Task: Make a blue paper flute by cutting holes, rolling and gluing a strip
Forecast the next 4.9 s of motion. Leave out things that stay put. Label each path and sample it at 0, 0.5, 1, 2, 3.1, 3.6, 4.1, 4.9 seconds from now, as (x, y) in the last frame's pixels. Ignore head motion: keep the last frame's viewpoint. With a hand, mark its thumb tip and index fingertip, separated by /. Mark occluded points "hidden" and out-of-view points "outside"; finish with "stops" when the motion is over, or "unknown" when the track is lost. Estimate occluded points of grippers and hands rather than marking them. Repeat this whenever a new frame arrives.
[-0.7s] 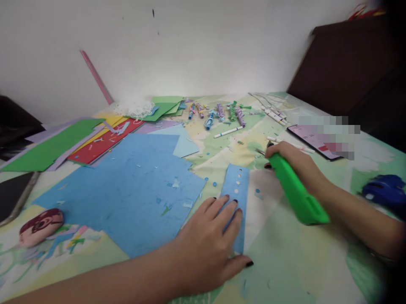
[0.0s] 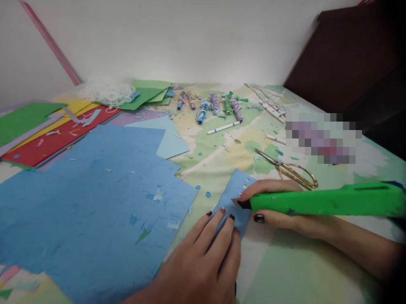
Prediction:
green utility knife: (324, 203) (318, 190) (317, 196) (306, 193) (303, 223) (304, 222) (304, 221) (319, 207)
left hand: (230, 270)/(241, 237) (230, 266)/(240, 236) (233, 268)/(240, 236) (226, 264)/(239, 230) (230, 266)/(240, 231) (228, 267)/(240, 233) (220, 254)/(242, 235) (230, 231)/(228, 201)
right hand: (257, 217)/(242, 202) (269, 190)/(247, 166) (294, 197)/(254, 187) (261, 204)/(248, 194) (262, 210)/(243, 209) (258, 214)/(244, 216) (261, 219)/(245, 217) (266, 178)/(258, 162)

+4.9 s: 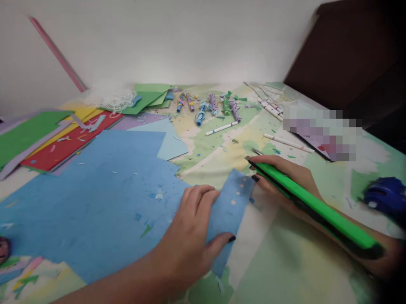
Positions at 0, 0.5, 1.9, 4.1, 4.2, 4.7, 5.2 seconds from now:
blue paper strip with holes: (228, 213) (218, 196) (215, 201) (205, 211) (200, 210) (203, 214) (206, 205)
green utility knife: (308, 203) (277, 213) hidden hidden hidden hidden hidden
left hand: (225, 227)/(223, 199) (222, 217)/(221, 204) (208, 229)/(213, 213) (196, 207)/(203, 204) (193, 206)/(201, 201) (207, 231)/(207, 212) (210, 215)/(206, 207)
right hand: (259, 177)/(252, 162) (271, 173)/(253, 157) (223, 209)/(222, 211) unknown

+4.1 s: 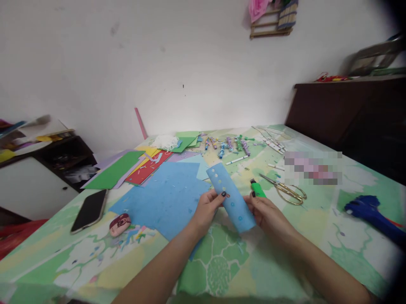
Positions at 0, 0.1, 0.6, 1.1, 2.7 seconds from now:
blue paper strip with holes: (230, 198) (228, 197) (229, 203) (231, 203) (240, 195)
green utility knife: (259, 192) (259, 192) (259, 192) (259, 192) (256, 161)
left hand: (227, 194)/(229, 196) (225, 193)/(228, 196) (232, 206)/(231, 203) (233, 203)/(230, 203) (245, 223)/(248, 212)

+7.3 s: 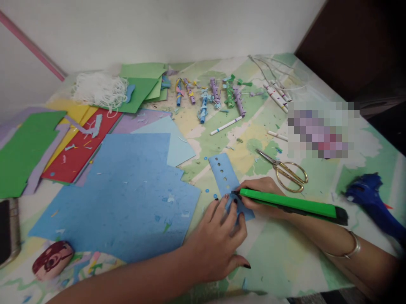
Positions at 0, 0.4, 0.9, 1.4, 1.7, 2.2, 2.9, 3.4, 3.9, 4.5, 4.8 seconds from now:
green utility knife: (291, 205) (291, 206) (293, 208) (288, 197) (287, 196) (292, 198) (293, 203) (296, 204) (294, 202) (286, 187) (289, 190)

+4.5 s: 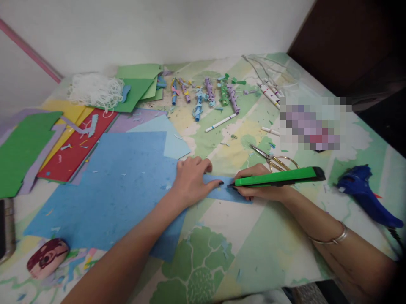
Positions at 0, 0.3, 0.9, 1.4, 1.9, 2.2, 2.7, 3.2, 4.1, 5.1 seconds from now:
blue paper strip with holes: (221, 187) (221, 188) (220, 187) (216, 194) (217, 193) (217, 201) (217, 201) (220, 205) (222, 203) (233, 208)
green utility knife: (278, 178) (281, 181) (281, 183) (281, 183) (284, 186) (281, 186) (285, 189) (283, 190) (286, 187) (286, 184)
left hand: (218, 181)/(209, 173) (221, 184)/(213, 175) (221, 184)/(212, 175) (221, 186)/(210, 181) (221, 186)/(210, 181) (221, 185)/(208, 190) (224, 188)/(207, 190) (226, 191)/(210, 196) (225, 194)/(229, 182) (228, 180)/(223, 169)

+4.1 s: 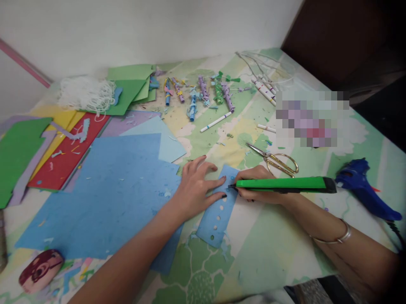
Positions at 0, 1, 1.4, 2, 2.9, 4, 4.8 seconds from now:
blue paper strip with holes: (219, 204) (231, 209) (234, 209) (237, 209) (241, 207) (243, 199) (240, 192)
green utility knife: (284, 185) (283, 183) (284, 187) (286, 189) (287, 198) (289, 198) (285, 187)
left hand: (223, 195)/(226, 183) (225, 180)/(220, 169) (222, 177)/(217, 170) (224, 181)/(219, 169) (222, 177)/(211, 184) (222, 176)/(213, 180) (217, 183)/(211, 188)

